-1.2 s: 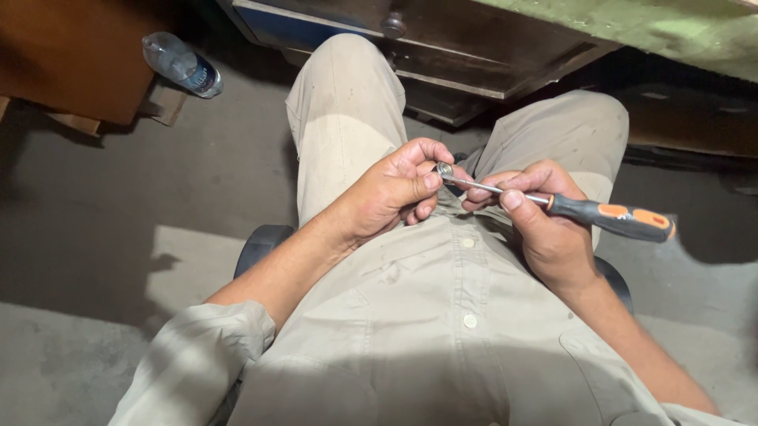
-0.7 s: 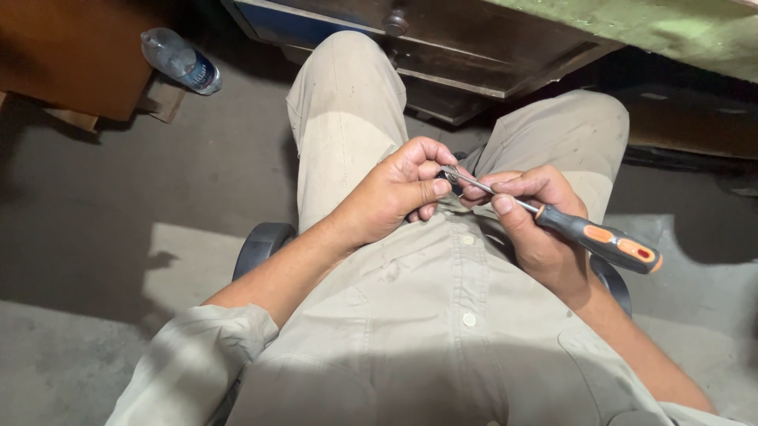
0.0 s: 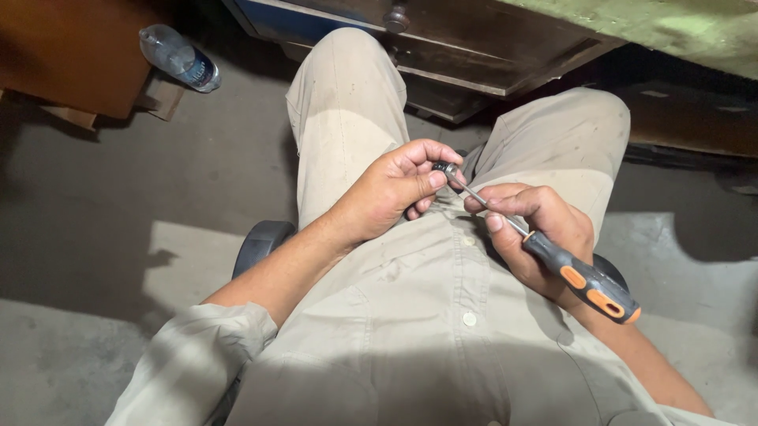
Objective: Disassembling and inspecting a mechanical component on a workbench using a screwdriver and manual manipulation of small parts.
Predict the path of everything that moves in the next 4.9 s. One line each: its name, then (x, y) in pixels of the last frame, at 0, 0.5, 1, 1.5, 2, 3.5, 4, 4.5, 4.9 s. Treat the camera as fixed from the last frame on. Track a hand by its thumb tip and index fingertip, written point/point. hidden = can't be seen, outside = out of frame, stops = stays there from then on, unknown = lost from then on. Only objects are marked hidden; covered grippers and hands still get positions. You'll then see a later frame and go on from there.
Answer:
black and orange screwdriver: (551, 254) (562, 243) (575, 227) (585, 208) (599, 210) hidden hidden hidden hidden
small round metal valve: (445, 170) (451, 172) (447, 164) (444, 163) (451, 162) (434, 150) (440, 164) (440, 159) (450, 181)
left hand: (445, 177)/(456, 159) (441, 168)/(458, 163) (437, 156)/(456, 163) (434, 154)/(452, 159) (437, 154)/(457, 162) (426, 157)/(436, 140) (437, 170)/(445, 151) (433, 157)/(445, 153) (443, 181)/(457, 176)
right hand: (489, 214)/(494, 210) (501, 205)/(503, 201) (504, 200)/(504, 197) (516, 185)/(516, 183) (527, 183)/(528, 183) unknown

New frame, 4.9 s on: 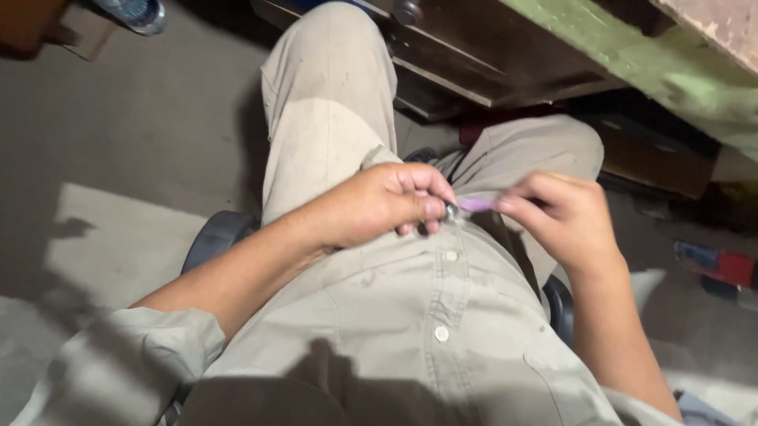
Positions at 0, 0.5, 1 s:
small purple brush: (491, 205) (485, 223) outside
left hand: (445, 210)/(458, 206) (451, 225)/(466, 218) (438, 207)/(452, 201)
right hand: (497, 207)/(507, 209) (492, 220)/(505, 222) outside

